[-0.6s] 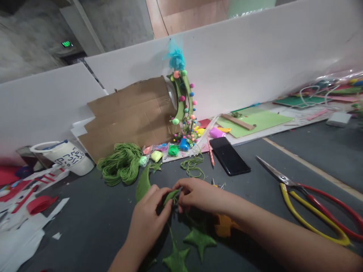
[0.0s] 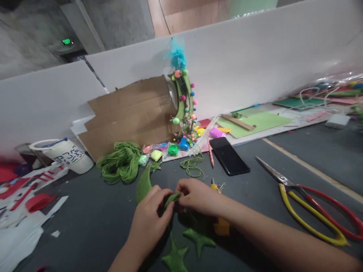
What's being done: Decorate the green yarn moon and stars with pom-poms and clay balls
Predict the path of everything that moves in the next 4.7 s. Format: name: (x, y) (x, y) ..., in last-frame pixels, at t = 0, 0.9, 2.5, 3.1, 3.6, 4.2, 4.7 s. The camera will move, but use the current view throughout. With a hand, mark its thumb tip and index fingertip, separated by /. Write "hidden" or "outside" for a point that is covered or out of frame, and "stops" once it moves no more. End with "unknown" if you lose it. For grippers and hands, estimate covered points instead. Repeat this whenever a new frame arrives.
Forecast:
green yarn moon with hanging stars: (144, 190) (146, 187) (141, 203) (138, 204) (137, 207) (138, 207) (141, 204)
red and yellow handled scissors: (297, 195) (297, 195) (297, 195) (293, 193) (291, 191) (239, 217) (248, 255)
left hand: (172, 201)/(173, 198) (170, 206)/(173, 203) (166, 229)/(172, 231) (175, 220)/(176, 231) (166, 230)/(174, 234) (169, 234)/(174, 240) (167, 233)/(177, 227)
right hand: (183, 204)/(179, 201) (181, 203)/(175, 198) (182, 221)/(180, 226) (226, 162)/(225, 167) (315, 209)/(302, 209) (247, 235)/(237, 218) outside/(241, 255)

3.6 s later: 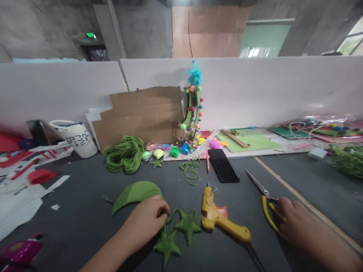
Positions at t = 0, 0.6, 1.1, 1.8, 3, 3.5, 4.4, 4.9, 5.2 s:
red and yellow handled scissors: (271, 202) (227, 211) (229, 242) (220, 241) (217, 231) (209, 254) (207, 245) (198, 239) (195, 237)
left hand: (162, 215)/(169, 220) (165, 219)/(168, 224) (163, 217)/(171, 215) (163, 217)/(162, 219) (169, 216)/(169, 219) (164, 216)/(161, 220) (163, 214)/(160, 218) (163, 213)/(161, 218) (160, 211)/(158, 217)
right hand: (288, 219)/(278, 217) (231, 222)/(225, 210) (229, 262)/(223, 240) (217, 261)/(218, 246) (216, 245)/(225, 238) (212, 269)/(220, 262) (215, 257)/(219, 258) (202, 249)/(209, 246) (199, 246)/(206, 244)

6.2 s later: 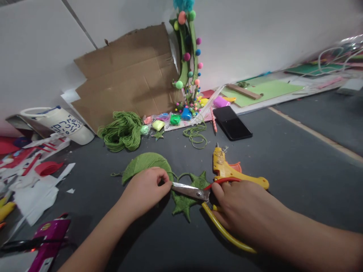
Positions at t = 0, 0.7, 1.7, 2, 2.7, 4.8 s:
green yarn moon with hanging stars: (147, 161) (147, 161) (145, 161) (139, 167) (139, 167) (152, 141)
red and yellow handled scissors: (209, 196) (208, 197) (237, 171) (256, 167) (264, 154) (260, 125)
left hand: (169, 183)/(166, 188) (171, 183)/(170, 189) (170, 167)/(161, 180) (172, 155)/(175, 163) (153, 184)/(161, 183) (98, 160)/(110, 155)
right hand: (214, 205)/(222, 201) (212, 207)/(221, 202) (239, 180)/(248, 177) (262, 176)/(264, 173) (283, 169)/(271, 156) (160, 144)/(163, 145)

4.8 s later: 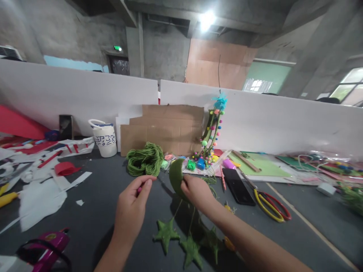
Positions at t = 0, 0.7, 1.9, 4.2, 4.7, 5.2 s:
green yarn moon with hanging stars: (176, 178) (177, 187) stops
yellow hot glue gun: (229, 242) hidden (237, 229) hidden hidden (242, 252)
small pink pom-pom: (140, 190) hidden hidden (203, 223) stops
left hand: (152, 182)/(154, 180) (163, 214)/(161, 224) (192, 220)/(193, 232) (206, 219)/(204, 223) (207, 218)/(203, 222) (206, 222)/(202, 225)
right hand: (183, 182)/(183, 184) (218, 231)/(208, 219) (263, 242)/(250, 233) unknown

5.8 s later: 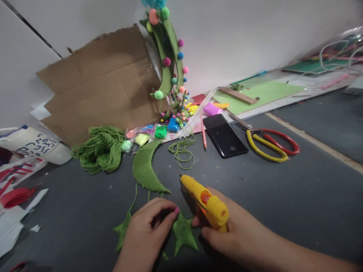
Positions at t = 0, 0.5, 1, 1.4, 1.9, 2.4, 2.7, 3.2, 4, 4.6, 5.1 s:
yellow hot glue gun: (204, 200) (202, 202) (203, 203) (205, 202) (206, 199) (194, 179) (189, 190) (196, 192) (192, 192) stops
small pink pom-pom: (177, 210) (179, 211) (180, 211) (177, 209) (177, 209) (172, 205) (172, 203) (174, 201) hidden hidden hidden
left hand: (178, 212)/(180, 214) (178, 216)/(183, 215) (178, 218)/(185, 216) (172, 218)/(177, 208) (176, 239)/(174, 218) (167, 208)/(171, 206) (167, 206)/(172, 205) (170, 203)/(176, 202) (169, 203)/(177, 201) (170, 204)/(177, 202) (173, 204)/(177, 202)
right hand: (207, 230)/(196, 214) (210, 230)/(199, 217) (209, 230)/(199, 218) (206, 230)/(200, 216) (203, 228)/(196, 212) (190, 208)/(188, 192) (186, 207)/(189, 205) (194, 210)/(189, 205) (191, 209)/(189, 205) stops

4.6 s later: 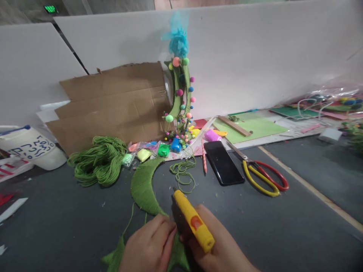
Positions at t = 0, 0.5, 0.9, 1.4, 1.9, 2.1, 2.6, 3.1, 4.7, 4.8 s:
yellow hot glue gun: (193, 220) (192, 220) (191, 220) (190, 219) (200, 211) (208, 202) (212, 232) (220, 246) (220, 252) (220, 252)
small green pom-pom: hidden hidden hidden hidden (127, 239) (136, 239) (158, 239) stops
left hand: (171, 230)/(177, 229) (173, 231)/(177, 229) (174, 231)/(177, 234) (174, 231)/(176, 234) (142, 210)/(148, 208) (151, 215)/(149, 234) (159, 235)/(161, 241) (158, 240)/(160, 237) stops
right hand: (191, 239)/(190, 235) (192, 238)/(191, 233) (194, 242)/(190, 234) (194, 240)/(192, 235) (194, 240)/(192, 222) (205, 244)/(195, 215) (209, 271)/(192, 247) outside/(193, 259) outside/(189, 253) outside/(191, 260)

